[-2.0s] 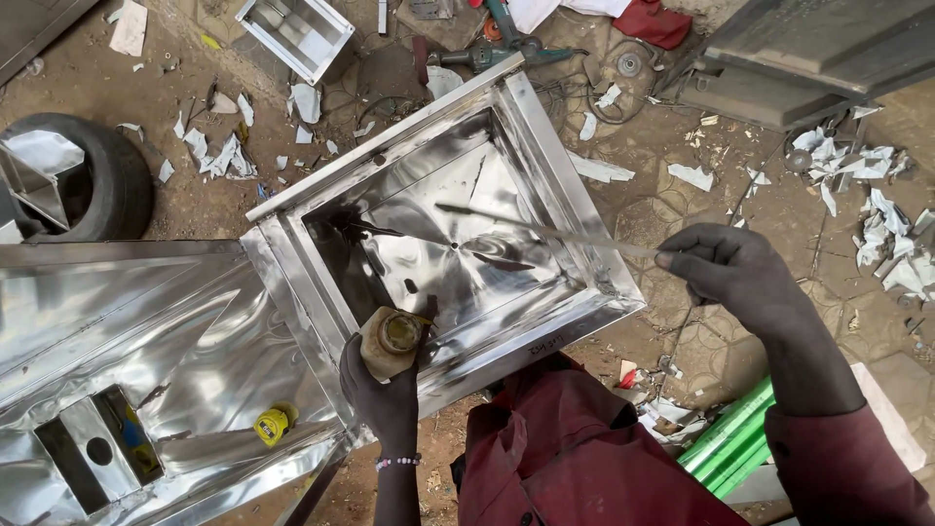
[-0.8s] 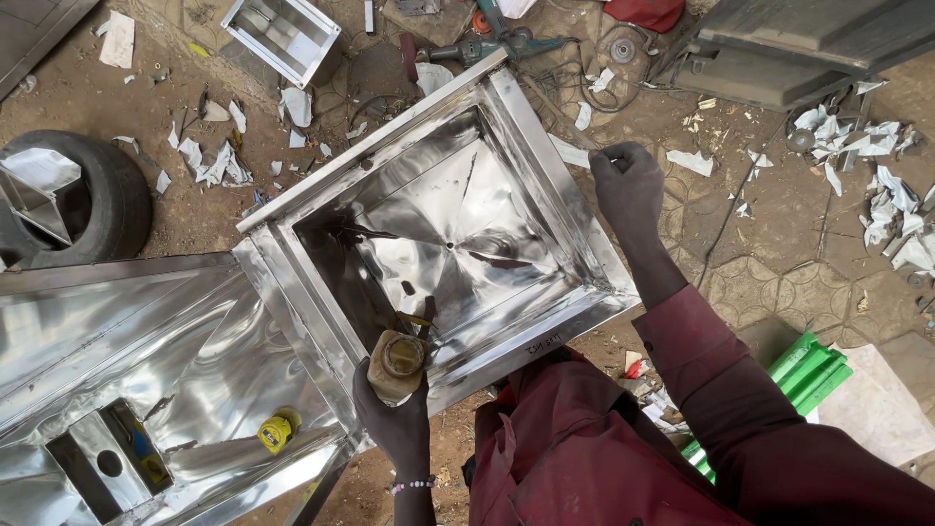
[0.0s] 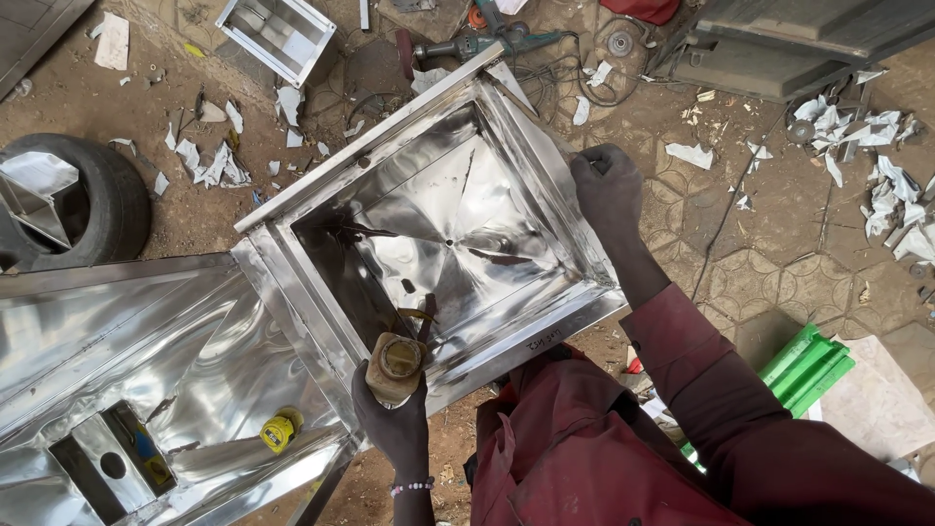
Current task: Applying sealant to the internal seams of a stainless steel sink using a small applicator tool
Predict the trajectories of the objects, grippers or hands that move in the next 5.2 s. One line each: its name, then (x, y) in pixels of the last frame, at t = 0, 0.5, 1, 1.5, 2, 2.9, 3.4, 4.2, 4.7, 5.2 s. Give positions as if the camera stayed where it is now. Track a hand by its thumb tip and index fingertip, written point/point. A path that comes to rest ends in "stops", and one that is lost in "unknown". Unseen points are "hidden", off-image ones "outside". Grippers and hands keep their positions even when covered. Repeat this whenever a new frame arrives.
long thin metal applicator strip: (544, 127) (547, 125) (549, 129) (533, 133) (579, 130) (679, 354) (656, 341) (679, 343) (680, 325) (643, 305)
stained plastic sealant bottle: (394, 367) (396, 367) (397, 366) (396, 366) (396, 377) (418, 459) (414, 495) (426, 478) (443, 435) (437, 427)
left hand: (422, 371)/(365, 363) (424, 374)/(367, 363) (424, 369)/(368, 360) (423, 373)/(368, 362) (423, 381)/(372, 370) (444, 465)/(388, 451) (438, 498)/(383, 489) (452, 488)/(399, 471) (469, 445)/(416, 427) (464, 431)/(409, 422)
right hand: (576, 158)/(577, 160) (582, 152)/(583, 158) (584, 155)/(586, 160) (558, 165)/(566, 167) (609, 167)/(610, 169) (722, 395)/(729, 378) (698, 382)/(703, 367) (719, 375)/(728, 358) (741, 361)/(745, 343) (718, 319)/(703, 311)

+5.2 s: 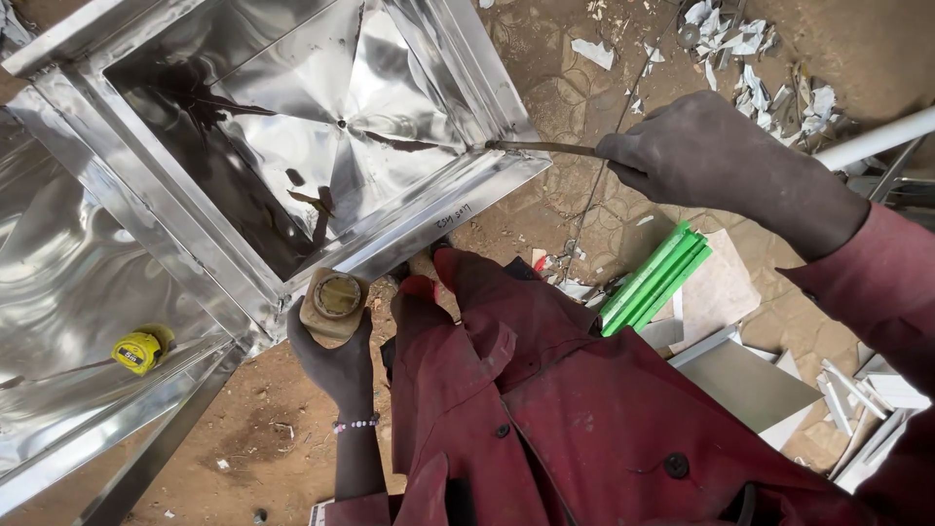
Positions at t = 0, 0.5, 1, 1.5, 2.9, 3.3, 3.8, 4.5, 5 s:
long thin metal applicator strip: (552, 148) (531, 148) (497, 158) (458, 170) (313, 272) (311, 273) (259, 162) (152, 81) (150, 90)
stained plastic sealant bottle: (333, 305) (302, 313) (294, 299) (256, 357) (260, 370) (249, 366) (247, 373) (259, 414) (254, 403)
left hand: (365, 307)/(298, 302) (333, 313)/(264, 307) (325, 304)/(260, 292) (301, 344)/(215, 351) (298, 371)/(226, 363) (288, 365)/(222, 357) (286, 370)/(216, 365) (298, 403)/(231, 411) (295, 395)/(225, 404)
right hand: (623, 156)/(609, 149) (601, 162)/(591, 155) (511, 139)/(526, 133) (512, 168)/(504, 146) (344, 281)/(350, 269) (335, 285)/(345, 273) (316, 185)/(305, 153) (232, 96)/(198, 92) (234, 107)/(221, 103)

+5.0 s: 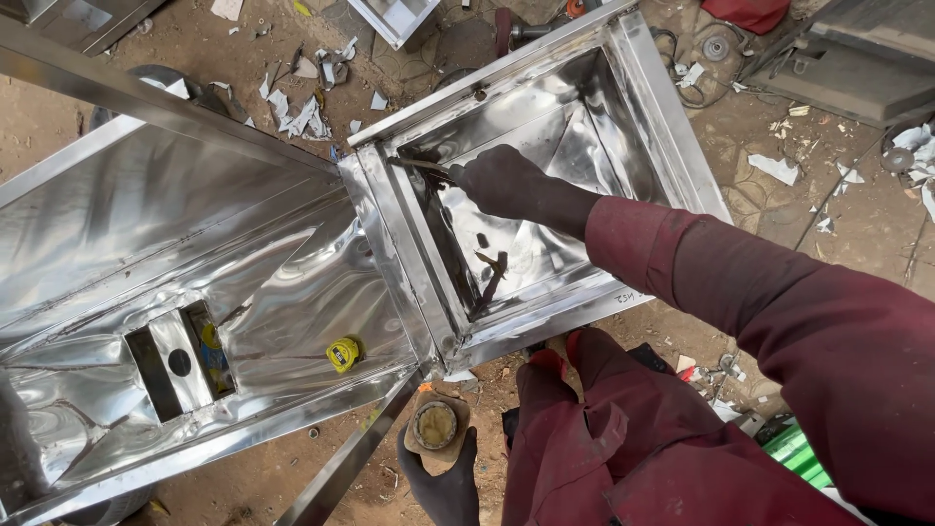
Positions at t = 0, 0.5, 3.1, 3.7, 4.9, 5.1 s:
long thin metal applicator strip: (427, 165) (467, 165) (615, 70) (636, 69) outside outside
stained plastic sealant bottle: (437, 428) (437, 419) hidden (431, 406) outside outside
right hand: (478, 182)/(468, 179) (506, 185)/(500, 186) (618, 113)/(625, 107) (662, 110)/(667, 107) outside outside

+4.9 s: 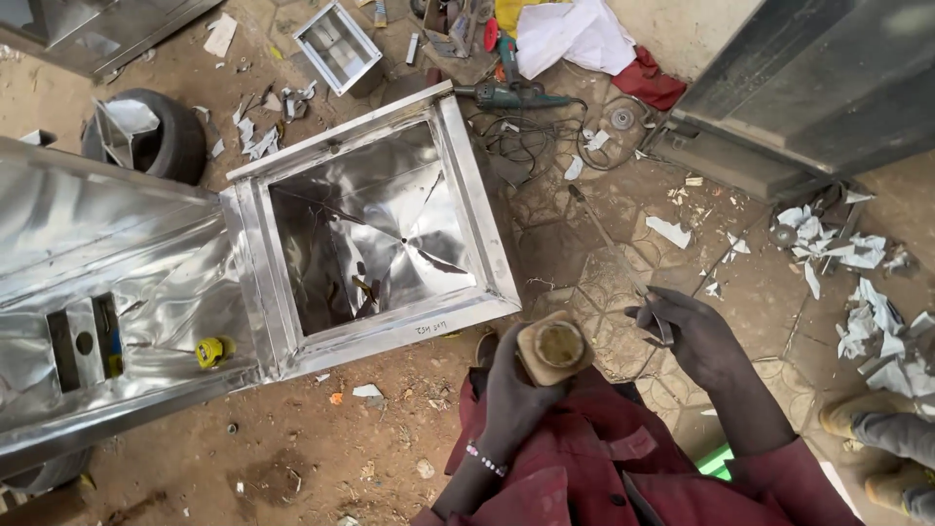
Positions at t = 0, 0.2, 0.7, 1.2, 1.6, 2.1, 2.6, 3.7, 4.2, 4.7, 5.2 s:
long thin metal applicator strip: (618, 256) (636, 247) (609, 136) (576, 50) (569, 40) outside outside outside outside outside outside
stained plastic sealant bottle: (554, 349) (592, 333) (613, 255) (644, 161) (659, 113) (593, 32) outside outside outside outside outside
left hand: (572, 377)/(535, 326) (598, 371)/(571, 304) (610, 295)/(610, 216) (663, 195)/(627, 140) (679, 138)/(627, 103) (618, 47)/(571, 21) outside outside outside outside outside
right hand: (647, 306)/(642, 304) (662, 302)/(649, 296) (618, 194)/(618, 196) (604, 120)/(600, 121) (606, 98)/(604, 101) (549, 54)/(553, 51) outside outside outside outside outside

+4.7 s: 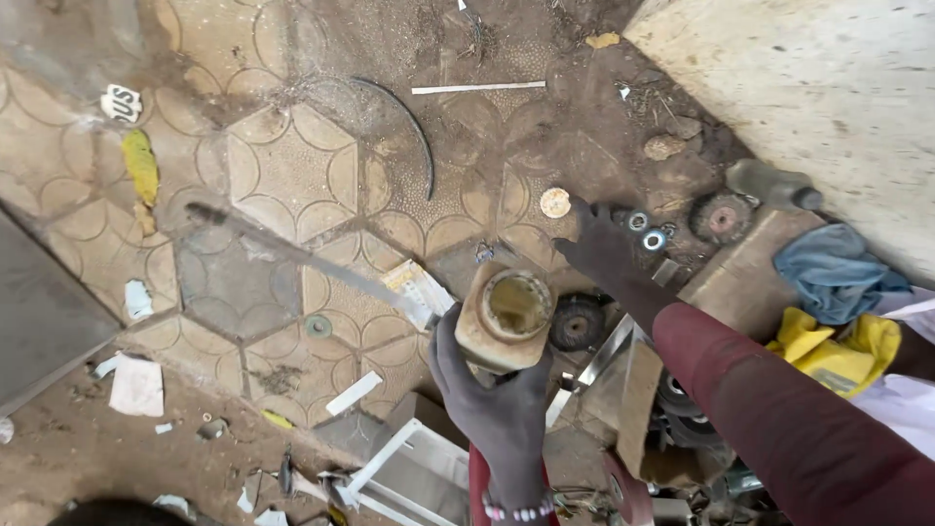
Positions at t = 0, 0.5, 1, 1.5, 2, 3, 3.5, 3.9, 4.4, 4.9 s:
long thin metal applicator strip: (310, 260) (384, 186) (471, 151) (482, 126) (545, 141) (673, 161) (718, 158) (697, 296) (758, 269) (820, 273)
stained plastic sealant bottle: (505, 317) (534, 277) (601, 295) (602, 301) (629, 301) (710, 341) (721, 385) (688, 366) (692, 353) (655, 279)
round white bottle cap: (555, 202) (628, 190) (631, 277) (621, 280) (621, 276) (665, 319) (674, 400) (586, 374) (592, 337) (571, 256)
left hand: (545, 338)/(450, 312) (556, 318)/(489, 262) (602, 329)/(543, 265) (600, 332)/(542, 266) (601, 335)/(549, 263) (651, 368)/(618, 292) (668, 419)/(661, 336) (607, 422)/(592, 322) (620, 374)/(589, 301) (605, 296)/(554, 237)
right hand: (551, 240)/(571, 195) (629, 211)/(625, 163) (659, 307)/(627, 244) (660, 303)/(607, 263) (623, 305)/(621, 238) (709, 278)/(672, 272) (610, 266)/(603, 266) (596, 345)/(593, 344) (674, 271)/(666, 275) (768, 348)/(751, 344)

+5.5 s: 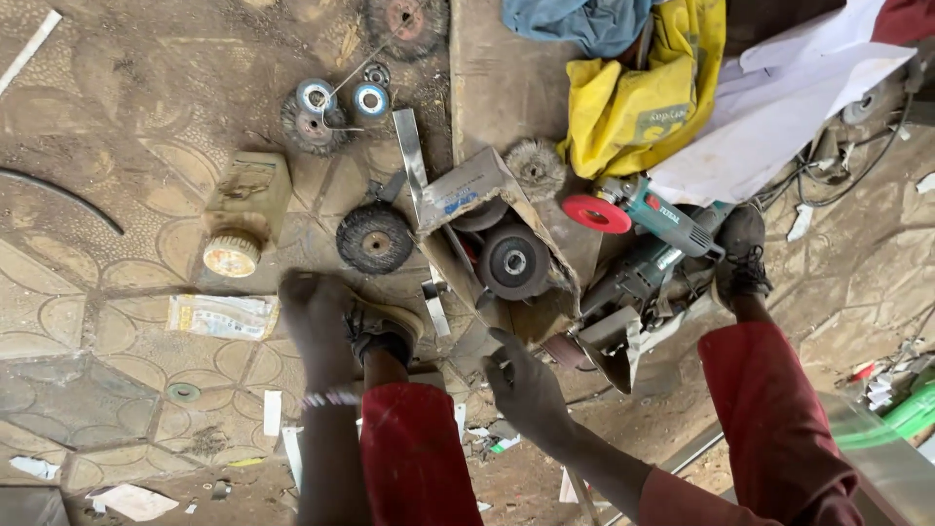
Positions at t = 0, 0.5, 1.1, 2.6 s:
left hand: (344, 287)/(316, 276) (493, 358)/(477, 342) (396, 321)/(337, 334) (278, 180)/(174, 189)
right hand: (489, 356)/(494, 325) (550, 319)/(543, 311) (548, 336)/(544, 317) (596, 359)/(589, 351)

